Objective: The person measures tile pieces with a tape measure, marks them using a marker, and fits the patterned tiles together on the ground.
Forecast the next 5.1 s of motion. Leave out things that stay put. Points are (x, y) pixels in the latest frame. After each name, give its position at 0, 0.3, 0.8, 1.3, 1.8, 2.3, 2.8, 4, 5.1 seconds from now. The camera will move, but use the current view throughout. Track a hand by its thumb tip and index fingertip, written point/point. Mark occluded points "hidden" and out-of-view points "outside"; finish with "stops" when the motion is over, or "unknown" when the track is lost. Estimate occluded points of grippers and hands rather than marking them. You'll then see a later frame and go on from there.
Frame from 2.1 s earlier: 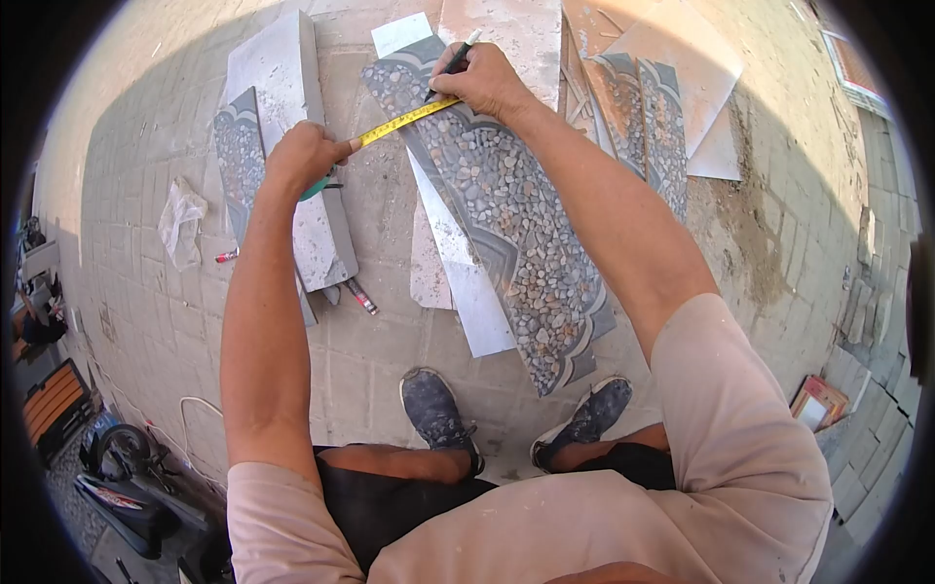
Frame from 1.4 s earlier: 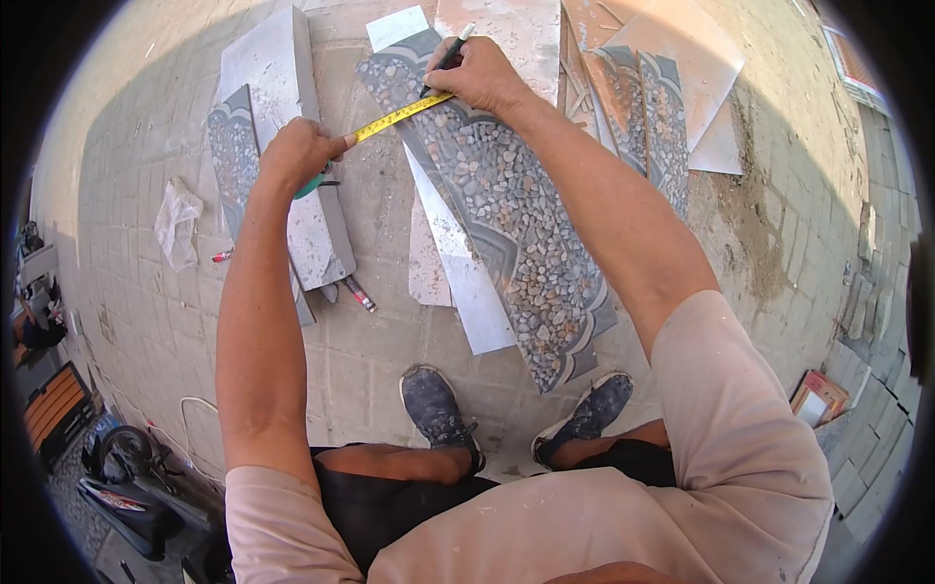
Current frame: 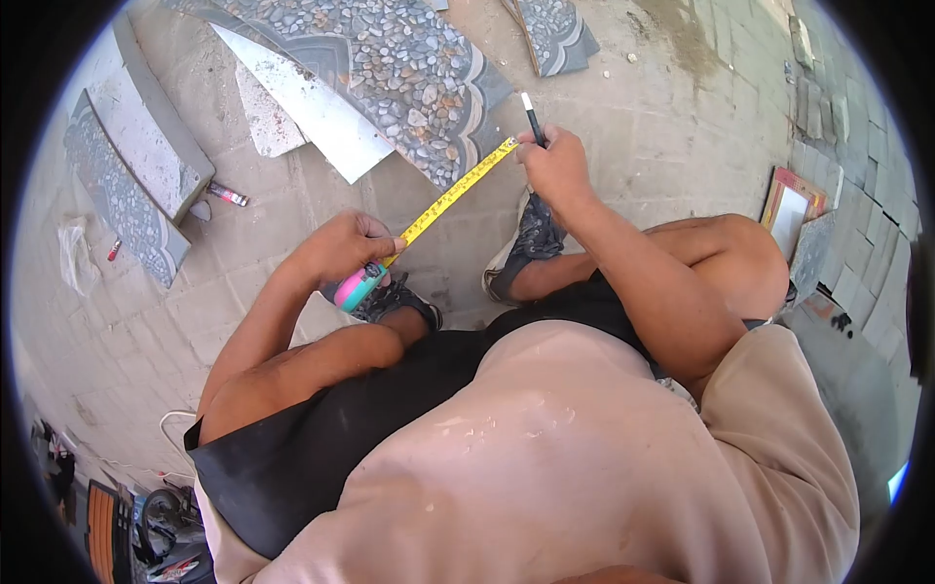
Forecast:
pink and teal tape measure: (355, 288) (358, 289) (356, 292) (358, 293) (358, 293) (360, 294) (359, 296) (267, 240) hidden
black marker with white end: (535, 124) (529, 119) (527, 94) (484, 147) (480, 150) (481, 150) (481, 151) (497, 49) (258, 182)
left hand: (402, 247)/(389, 265) (405, 248)/(392, 265) (401, 253)/(393, 269) (403, 252)/(394, 270) (400, 253)/(392, 270) (402, 255)/(394, 271) (403, 258)/(394, 274) (239, 203)/(248, 219) (175, 194)/(192, 165)
right hand: (522, 145)/(524, 144) (521, 142)/(519, 143) (509, 110)/(506, 119) (469, 173)/(471, 167) (470, 174)/(468, 170) (469, 173)/(468, 170) (470, 175)/(468, 170) (434, 53)/(435, 69) (205, 221)/(194, 215)

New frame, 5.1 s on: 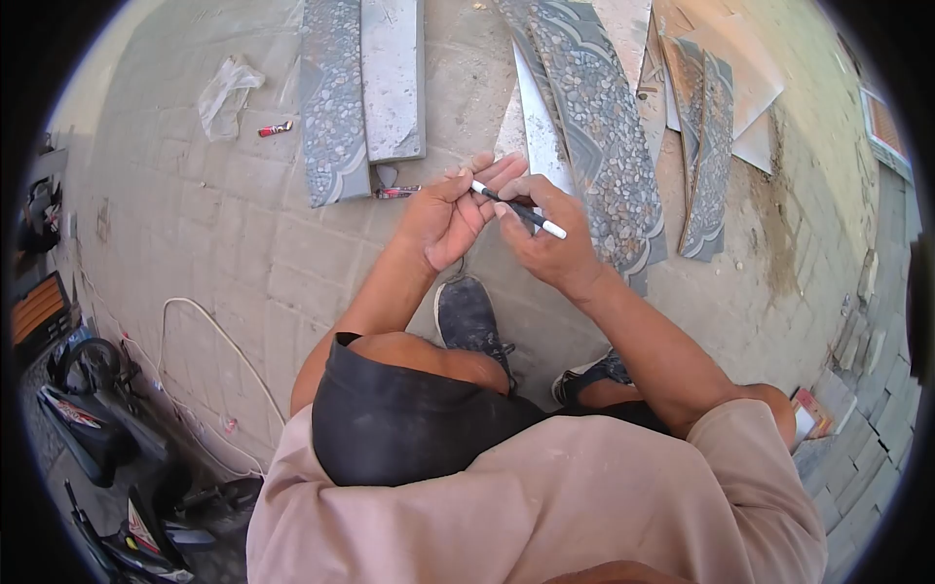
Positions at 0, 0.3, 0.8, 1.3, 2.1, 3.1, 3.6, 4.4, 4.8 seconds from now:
black marker with white end: (522, 212) (550, 186) (709, 156) (783, 180) stops
wide gray pebble-pattern tile: (606, 131) (606, 131) (606, 131) (613, 128) (604, 135) (424, 129) (475, 125) (453, 129) (445, 128)
gray pebble-pattern tile: hidden hidden hidden hidden hidden (612, 101) (732, 145) (769, 172) (769, 172)
long white tile strip: (538, 128) (538, 128) (538, 128) (538, 128) (538, 128) (538, 128) (538, 128) (575, 107) (598, 118)
left hand: (466, 162)/(493, 156) (481, 170)/(483, 206) (461, 151)/(469, 159) (572, 151)/(568, 161) (585, 163)/(577, 169) (405, 141)/(402, 145) (447, 132)/(447, 134) stops
right hand: (503, 209)/(502, 199) (528, 179)/(532, 182) (721, 172)/(707, 170) (671, 219)/(667, 228) (660, 194)/(656, 204) (642, 153)/(644, 162) (726, 196)/(715, 210) (603, 217)/(631, 213) (628, 221)/(621, 216)

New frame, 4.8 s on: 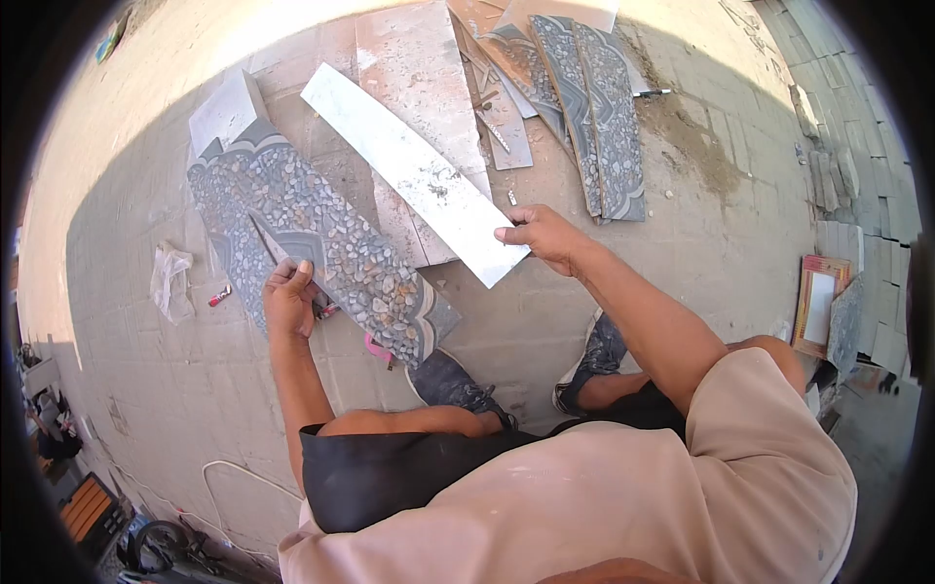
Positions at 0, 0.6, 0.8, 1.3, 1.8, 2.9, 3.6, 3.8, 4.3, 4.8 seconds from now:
wide gray pebble-pattern tile: (330, 241) (342, 219) (343, 211) (403, 174) (450, 151) stops
narrow gray pebble-pattern tile: (229, 234) (229, 234) (229, 234) (229, 234) (229, 234) (239, 244) (397, 160) (409, 161) (412, 148) (415, 163)
long white tile strip: (416, 172) (577, 91) (626, 123) (641, 129) stops
left hand: (311, 261)/(313, 260) (313, 252)/(317, 252) (310, 247)/(313, 249) (339, 183)/(339, 180) (465, 99)/(475, 100) (208, 238)/(218, 251) (372, 126)/(357, 144) (385, 130)/(371, 147) (383, 130)/(364, 143) (376, 122)/(366, 133)
right hand: (497, 240)/(497, 236) (618, 180)/(610, 169) (633, 200)/(628, 195) (543, 133)/(549, 101) (473, 253)/(475, 259) (411, 293)/(413, 296) (438, 275)/(436, 279) (451, 269)/(449, 277) (455, 263)/(453, 272) (462, 263)/(454, 269)

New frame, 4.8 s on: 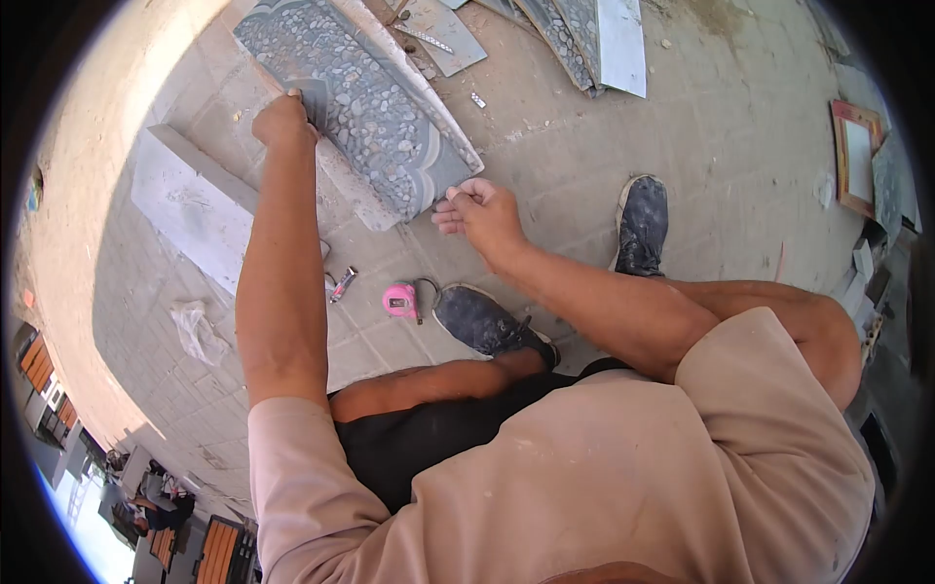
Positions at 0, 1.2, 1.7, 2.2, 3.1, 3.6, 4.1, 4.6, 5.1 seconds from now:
narrow gray pebble-pattern tile: (358, 105) (330, 91) (331, 92) (352, 106) (333, 98) (353, 107) (340, 89) (324, 79) (324, 79)
long white tile strip: (621, 36) (621, 36) (621, 36) (621, 36) (621, 36) (621, 36) (621, 36) (621, 36) outside
left hand: (294, 87)/(293, 102) (290, 90)/(294, 93) (293, 91)/(293, 93) (299, 85)/(292, 92) (295, 87)/(288, 93) (299, 88)/(295, 97) (281, 94)/(287, 100) (237, 183)/(249, 209) (383, 347)/(392, 364)
right hand: (454, 190)/(448, 198) (442, 191)/(443, 202) (443, 190)/(442, 202) (444, 193)/(444, 202) (442, 193)/(443, 201) (443, 194)/(443, 201) (446, 197)/(450, 209) (445, 260)/(466, 256) (595, 3)/outside

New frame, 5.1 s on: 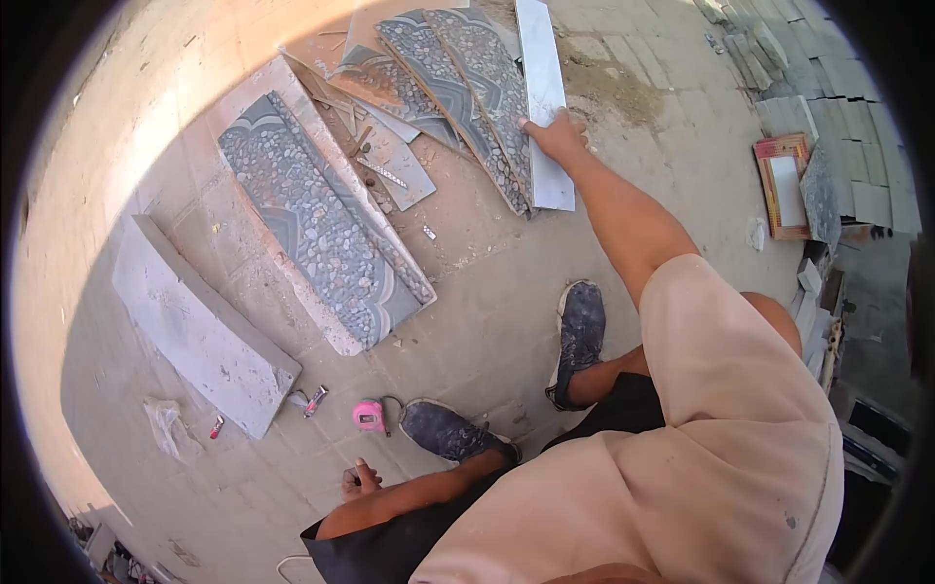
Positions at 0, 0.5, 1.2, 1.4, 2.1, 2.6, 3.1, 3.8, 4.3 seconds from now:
black marker with white end: hidden (535, 50) (543, 14) (455, 66) (354, 179) (304, 182) (338, 74) (273, 86) (273, 94)
white marker cap: hidden hidden hidden (468, 27) (351, 231) (301, 224) (309, 232) (308, 223) (306, 220)
long white tile strip: (545, 99) (592, 90) (597, 97) stops
left hand: (357, 458)/(366, 473) (329, 475)/(340, 490) (291, 459)/(305, 475) (290, 322)/(296, 335) (352, 240)/(363, 265) (295, 229)/(305, 255) (313, 238)/(326, 257) (308, 232)/(300, 231) (305, 229)/(300, 229)
right hand: (528, 127)/(566, 113) (579, 120)/(615, 105) (536, 17)/(539, 13) (460, 35)/(460, 43) (347, 166)/(355, 182) (296, 158)/(307, 175) (339, 63)/(338, 74) (268, 94)/(268, 82) (280, 96)/(280, 83)

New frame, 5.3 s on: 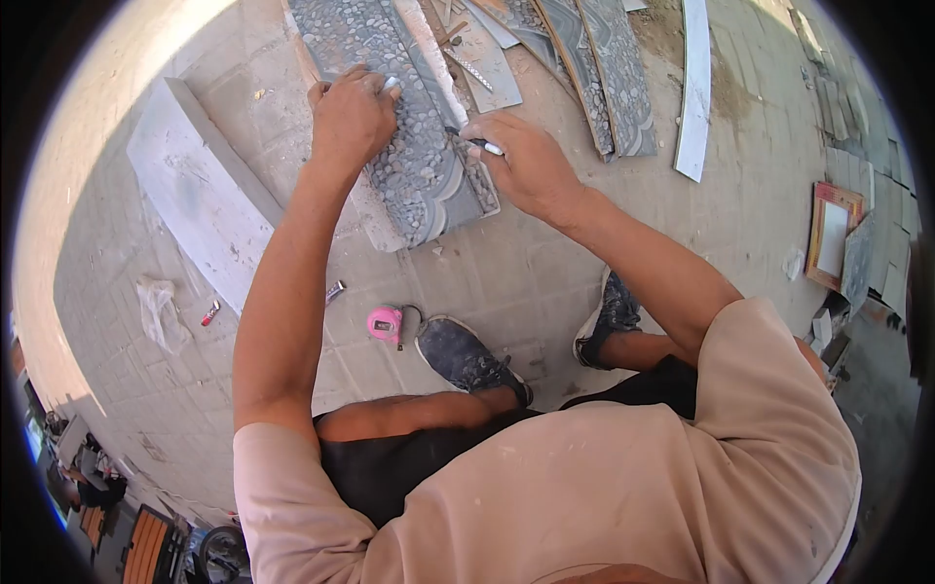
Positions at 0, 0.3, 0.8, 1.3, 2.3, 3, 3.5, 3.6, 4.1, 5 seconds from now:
black marker with white end: (482, 145) (509, 197) (538, 260) (662, 107) (825, 198) (722, 159) (671, 122) (687, 128) (887, 309) (682, 163)
white marker cap: (392, 83) (390, 79) (390, 78) (303, 57) hidden hidden hidden hidden hidden hidden
left hand: (389, 88)/(381, 86) (394, 86)/(383, 86) (395, 85)/(381, 88) (320, 60)/(327, 75) outside (339, 324)/(306, 226) (604, 253)/(608, 312) (649, 263)/(649, 324) (651, 511)/(656, 492) (635, 564)/(623, 566)
right hand: (483, 152)/(472, 137) (509, 203)/(498, 186) (544, 265)/(542, 255) (649, 121)/(671, 117) (818, 227)/(815, 224) (725, 175)/(723, 171) (671, 131)/(670, 128) (689, 139)/(688, 135) (889, 327)/(880, 319) (675, 179)/(682, 173)

